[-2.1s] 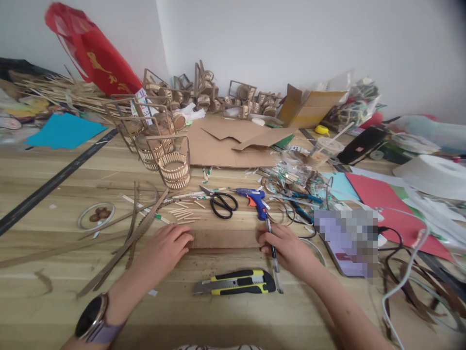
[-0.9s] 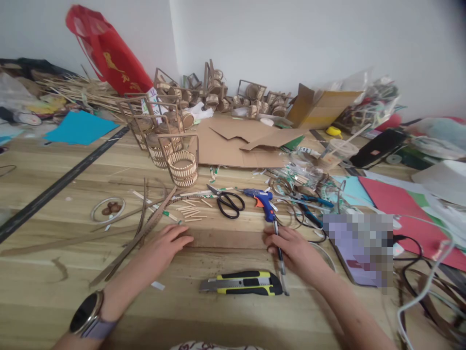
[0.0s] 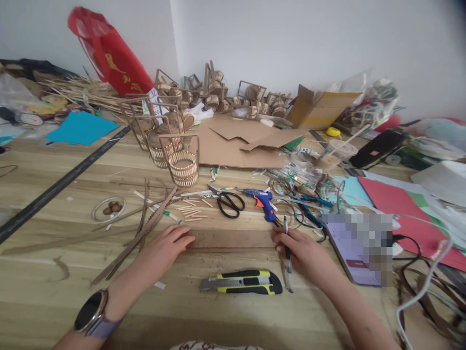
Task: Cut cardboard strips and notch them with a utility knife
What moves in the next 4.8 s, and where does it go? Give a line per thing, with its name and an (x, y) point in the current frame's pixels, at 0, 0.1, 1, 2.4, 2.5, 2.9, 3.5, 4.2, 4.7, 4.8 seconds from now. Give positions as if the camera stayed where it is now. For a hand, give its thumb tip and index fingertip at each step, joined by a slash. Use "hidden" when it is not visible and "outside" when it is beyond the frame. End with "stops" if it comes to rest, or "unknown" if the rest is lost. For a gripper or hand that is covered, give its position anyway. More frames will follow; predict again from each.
black and white pen: (288, 254) (288, 254) (285, 255) (286, 254) (286, 254) (285, 255) (307, 257) (291, 254) stops
left hand: (176, 243)/(194, 239) (176, 243)/(194, 239) (181, 243)/(191, 240) (180, 239)/(191, 237) (180, 239)/(191, 237) (179, 240)/(189, 243) (182, 242)/(189, 245) (178, 240)/(191, 244) (181, 240)/(190, 249) (180, 239)/(188, 247)
right hand: (282, 243)/(275, 246) (283, 243)/(276, 246) (282, 243)/(276, 247) (282, 244)/(275, 247) (281, 245)/(275, 247) (281, 245)/(274, 248) (301, 248)/(298, 251) (293, 246)/(284, 252) stops

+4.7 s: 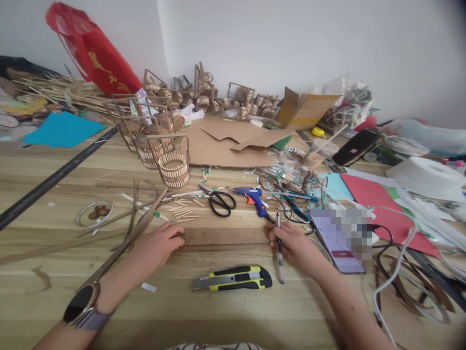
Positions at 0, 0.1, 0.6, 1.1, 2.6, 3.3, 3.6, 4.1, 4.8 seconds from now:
long cardboard strip: (226, 235) (226, 235) (225, 236) (226, 236) (228, 236) (228, 236) (230, 237) (234, 239) (239, 238)
left hand: (172, 241)/(182, 250) (172, 241)/(180, 248) (170, 241)/(181, 247) (170, 241)/(180, 248) (173, 232)/(202, 239) (185, 229)/(201, 237) (200, 230)/(224, 231) (206, 231)/(231, 239) (223, 232)/(227, 246)

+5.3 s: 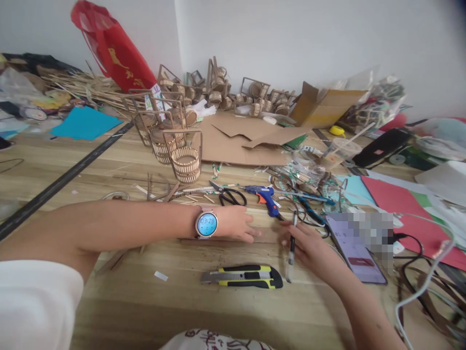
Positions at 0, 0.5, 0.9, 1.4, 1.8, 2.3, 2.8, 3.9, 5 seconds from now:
black and white pen: (292, 247) (308, 255) (287, 254) (284, 255) (282, 255) (290, 253) (320, 255) (303, 263) (267, 255)
long cardboard strip: (258, 235) (264, 235) (268, 234) (267, 233) (267, 233) (268, 233) (266, 236) (266, 238) (274, 236)
left hand: (236, 228)/(238, 244) (235, 226)/(242, 242) (236, 227)/(243, 241) (235, 228)/(245, 245) (239, 228)/(247, 245) (236, 229)/(248, 246) (237, 227)/(247, 247) (236, 226)/(244, 245) (234, 224)/(249, 241)
right hand: (289, 240)/(282, 241) (288, 242)/(278, 247) (264, 245)/(263, 252) (260, 243)/(258, 250) (257, 244)/(256, 250) (263, 242)/(262, 250) (288, 243)/(289, 252) (286, 237)/(276, 231) (244, 246)/(241, 247)

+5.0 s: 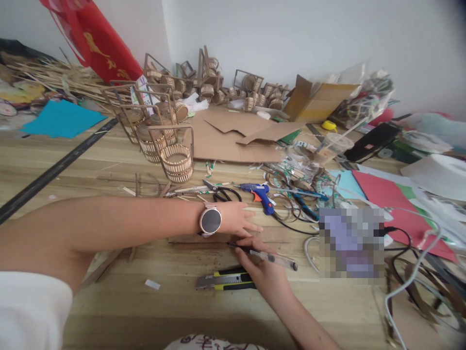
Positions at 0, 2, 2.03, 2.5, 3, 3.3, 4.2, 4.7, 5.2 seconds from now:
black and white pen: (264, 256) (202, 256) (202, 256) (199, 254) (214, 256) (252, 255) (203, 258) (217, 257) (303, 257)
long cardboard strip: (269, 234) (241, 236) (240, 236) (239, 236) (240, 235) (239, 233) (240, 235) (241, 235) (237, 234)
left hand: (229, 224)/(245, 240) (208, 220)/(226, 233) (208, 220)/(226, 234) (213, 226)/(227, 244) (199, 221)/(226, 239) (196, 222)/(224, 241) (211, 223)/(226, 242) (199, 222)/(225, 240) (196, 223)/(228, 243)
right hand: (239, 247)/(236, 249) (185, 249)/(179, 250) (185, 249)/(179, 250) (184, 248)/(178, 250) (199, 247)/(195, 250) (232, 246)/(231, 250) (187, 253)/(179, 250) (201, 251)/(196, 250) (276, 247)/(276, 251)

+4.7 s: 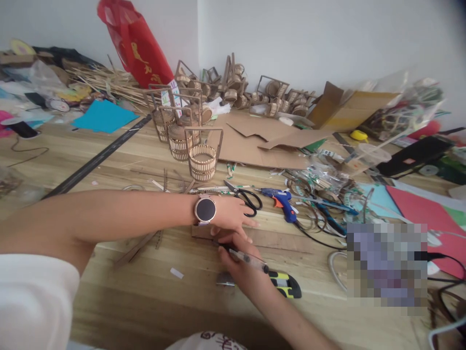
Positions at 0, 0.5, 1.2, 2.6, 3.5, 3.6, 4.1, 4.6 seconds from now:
yellow and black utility knife: (280, 283) (280, 283) (280, 283) (280, 283) (280, 283) (276, 287) (304, 307) (264, 256)
black and white pen: (243, 256) (334, 270) (333, 266) (323, 249) (262, 222) stops
long cardboard strip: (262, 239) (258, 238) (262, 239) (248, 223) (237, 202) stops
left hand: (219, 221)/(244, 242) (216, 222)/(247, 245) (215, 222)/(246, 244) (239, 295)/(237, 283) (249, 290)/(248, 288) (257, 298)/(254, 293) (225, 247)/(226, 233) (222, 226)/(229, 217)
right hand: (223, 248)/(218, 247) (300, 256)/(299, 261) (297, 251)/(295, 259) (312, 228)/(302, 226) (260, 248)/(259, 242) (255, 290)/(256, 280) (273, 277)/(276, 288) (259, 256)/(258, 256)

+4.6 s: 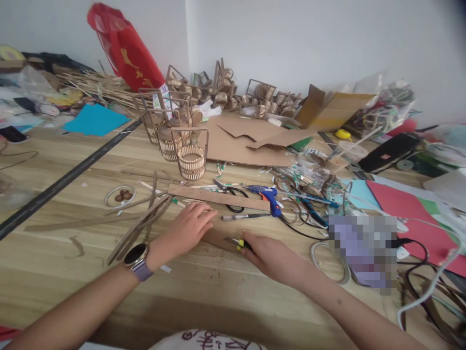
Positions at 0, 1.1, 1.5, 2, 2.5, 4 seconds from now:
yellow and black utility knife: (245, 245) (236, 244) (235, 243) (231, 242) (232, 243) (255, 254)
short cardboard strip: (224, 238) (224, 242) (224, 243) (224, 245) (224, 246) (235, 244)
left hand: (210, 222)/(217, 213) (226, 218)/(230, 203) (227, 220)/(231, 204) (232, 230)/(233, 206) (232, 236)/(234, 208) (231, 235)/(233, 210)
right hand: (245, 249)/(245, 249) (240, 247)/(240, 247) (243, 246)/(239, 247) (252, 246)/(241, 248) (255, 247)/(243, 248) (272, 256)/(261, 256)

